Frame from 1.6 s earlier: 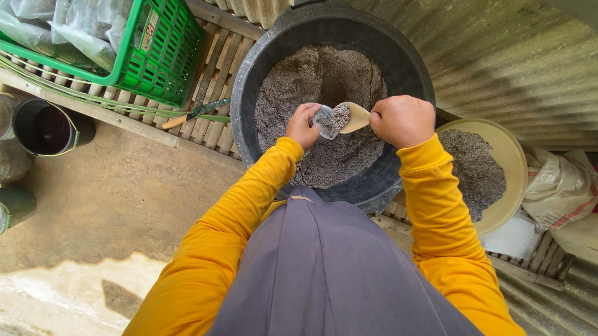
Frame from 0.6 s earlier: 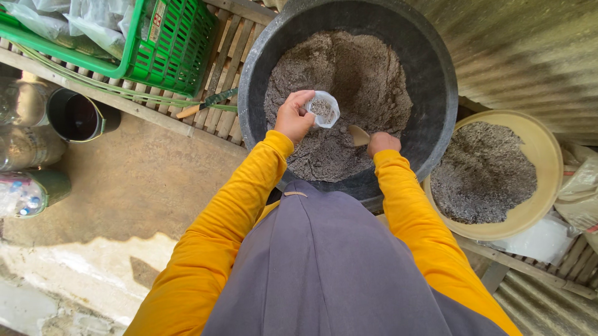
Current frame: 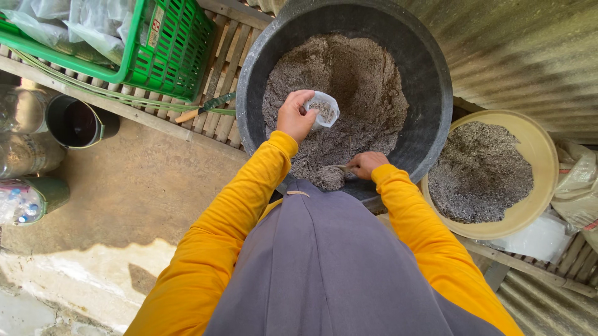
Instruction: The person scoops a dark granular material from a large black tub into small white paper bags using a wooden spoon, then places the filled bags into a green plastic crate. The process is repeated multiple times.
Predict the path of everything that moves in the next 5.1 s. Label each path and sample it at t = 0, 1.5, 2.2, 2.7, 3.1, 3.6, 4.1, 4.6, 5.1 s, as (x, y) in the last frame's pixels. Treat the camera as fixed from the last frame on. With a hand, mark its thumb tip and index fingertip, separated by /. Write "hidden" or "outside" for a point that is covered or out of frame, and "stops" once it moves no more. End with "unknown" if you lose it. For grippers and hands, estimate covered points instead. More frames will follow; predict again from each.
beige wooden spoon: (337, 171) hidden (348, 109) (353, 104) (342, 82) (352, 76) (346, 75) (331, 94) (321, 85)
small translucent white bag: (321, 110) (335, 114) (336, 118) (330, 119) (326, 117) (337, 110) (332, 115) (324, 119) (328, 127)
left hand: (316, 112)/(315, 94) (328, 123)/(337, 105) (323, 121)/(328, 107) (317, 123)/(323, 112) (315, 107)/(317, 103) (322, 115)/(329, 98) (320, 114)/(326, 97) (319, 124)/(320, 107) (321, 117)/(311, 102)
right hand: (353, 170)/(348, 166) (352, 116)/(353, 118) (362, 119)/(364, 120) (350, 126)/(354, 128) (342, 110)/(346, 111) (347, 108)/(353, 110) (345, 107)/(353, 112) (331, 120)/(337, 120) (335, 111)/(340, 107)

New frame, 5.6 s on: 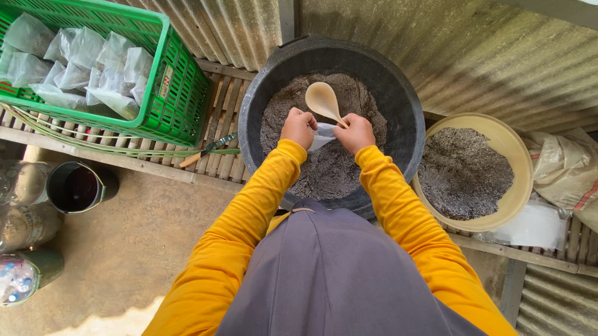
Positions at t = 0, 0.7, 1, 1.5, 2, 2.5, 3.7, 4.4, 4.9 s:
beige wooden spoon: (326, 105) (318, 93) (325, 82) (345, 75) (337, 112) (348, 119) (380, 141) (348, 133) (346, 118)
small translucent white bag: (323, 135) (318, 129) (320, 118) (306, 117) (308, 112) (321, 114) (339, 128) (318, 133) (340, 124)
left hand: (309, 126)/(314, 126) (303, 121)/(309, 112) (306, 117)/(308, 107) (292, 119)/(293, 107) (293, 116)/(296, 102) (307, 120)/(310, 103) (333, 133)/(337, 115) (342, 137)/(345, 117) (332, 132)/(334, 113)
right hand: (335, 129)/(340, 126) (330, 111)/(336, 110) (338, 100)/(343, 102) (360, 91)/(354, 82) (345, 122)/(343, 108) (358, 135)/(356, 125) (398, 153)/(391, 148) (355, 136)/(357, 134) (359, 123)/(359, 122)

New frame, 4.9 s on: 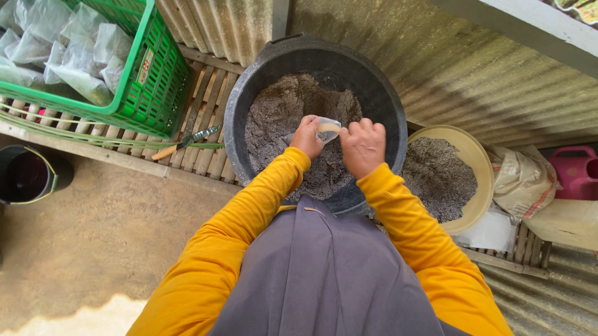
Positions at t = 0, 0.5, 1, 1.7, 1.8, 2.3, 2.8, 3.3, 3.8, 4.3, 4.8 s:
beige wooden spoon: (333, 129) (346, 145) (328, 164) (355, 141) (356, 137) (338, 138) (317, 129) (361, 115) (344, 149) (324, 178) (335, 166)
small translucent white bag: (325, 133) (323, 122) (311, 125) (314, 126) (316, 128) (292, 145) (314, 132) (308, 120) (300, 126) (300, 130) (307, 131)
left hand: (317, 140)/(319, 120) (315, 131)/(316, 110) (301, 135)/(304, 113) (304, 133)/(307, 119) (307, 134)/(309, 120) (316, 143)/(318, 122) (308, 137)/(309, 118) (299, 131)/(299, 112) (292, 135)/(290, 116) (290, 138)/(290, 118) (297, 140)/(300, 125)
right hand: (346, 134)/(345, 133) (362, 156)/(361, 150) (335, 172)/(334, 168) (380, 157)/(372, 150) (384, 153)/(375, 146) (359, 145)/(356, 143) (330, 136)/(330, 136) (372, 138)/(376, 129) (353, 163)/(352, 156) (334, 181)/(333, 176) (354, 174)/(348, 170)

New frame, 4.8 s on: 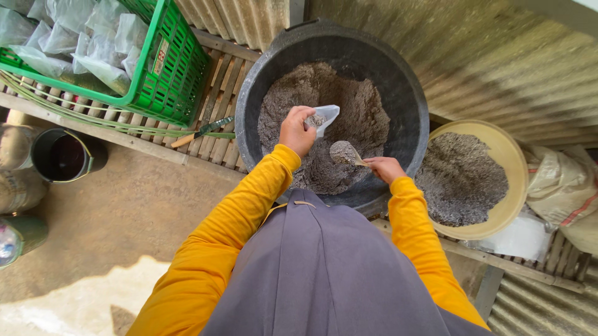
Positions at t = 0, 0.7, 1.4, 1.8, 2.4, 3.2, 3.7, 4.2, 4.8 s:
beige wooden spoon: (350, 157) (353, 126) (336, 115) (366, 118) (339, 144) (365, 142) (353, 130) (332, 111) (363, 110)
small translucent white bag: (322, 119) (305, 133) (329, 120) (301, 115) (296, 110) (328, 119) (308, 130) (304, 129) (312, 114)
left hand: (311, 127)/(315, 112) (331, 130)/(334, 110) (322, 124)/(323, 105) (290, 116)/(291, 97) (281, 121)/(280, 100) (316, 128)/(321, 111) (329, 131)/(331, 111) (326, 126)/(328, 108) (304, 120)/(304, 101)
right hand: (370, 165)/(364, 161) (377, 133)/(372, 129) (355, 126)/(355, 124) (384, 128)/(384, 122) (354, 152)/(347, 145) (391, 153)/(384, 147) (373, 134)/(370, 130) (341, 126)/(345, 126) (385, 124)/(382, 120)

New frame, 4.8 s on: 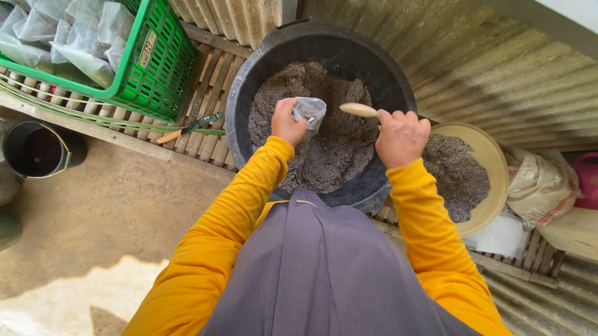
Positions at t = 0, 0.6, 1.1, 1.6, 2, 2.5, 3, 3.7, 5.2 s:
beige wooden spoon: (362, 110) (350, 141) (326, 174) (339, 161) (367, 128) (339, 122) (324, 115) (354, 111) (341, 171)
small translucent white bag: (309, 113) (310, 117) (306, 119) (312, 120) (325, 121) (299, 129) (295, 128) (308, 114) (319, 128)
left hand: (301, 120)/(301, 100) (300, 127)/(301, 106) (295, 129)/(295, 108) (300, 127)/(305, 111) (323, 127)/(326, 109) (326, 128)/(328, 107) (319, 125)/(324, 104) (296, 119)/(297, 99) (297, 120)/(298, 118)
right hand: (383, 125)/(380, 121) (363, 153)/(362, 147) (334, 179)/(331, 174) (358, 164)/(353, 161) (391, 143)/(384, 138) (354, 128)/(354, 127) (339, 117)/(340, 118) (372, 124)/(372, 124) (338, 112)/(342, 115)

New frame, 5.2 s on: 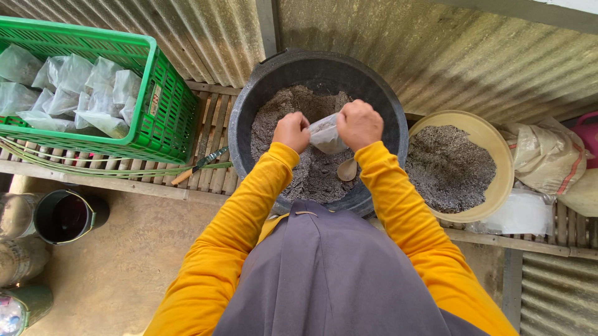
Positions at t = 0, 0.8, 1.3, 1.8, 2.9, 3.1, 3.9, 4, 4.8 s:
beige wooden spoon: (349, 168) (349, 168) (349, 168) (351, 168) (361, 134) (363, 127) (357, 168) (359, 167) (351, 128)
small translucent white bag: (326, 133) (341, 144) (342, 145) (346, 136) (339, 132) (339, 129) (339, 128) (339, 129) (334, 133)
left hand: (305, 131)/(305, 129) (326, 140)/(332, 133) (328, 147)/(333, 141) (333, 138)/(338, 127) (328, 140)/(330, 124) stops
right hand: (340, 115)/(345, 118) (357, 132)/(363, 135) (358, 133)/(363, 135) (362, 147)/(361, 147) (371, 149)/(371, 152) (376, 134)/(375, 131) (365, 163)/(370, 157) (366, 161)/(370, 158) (370, 120)/(364, 120)

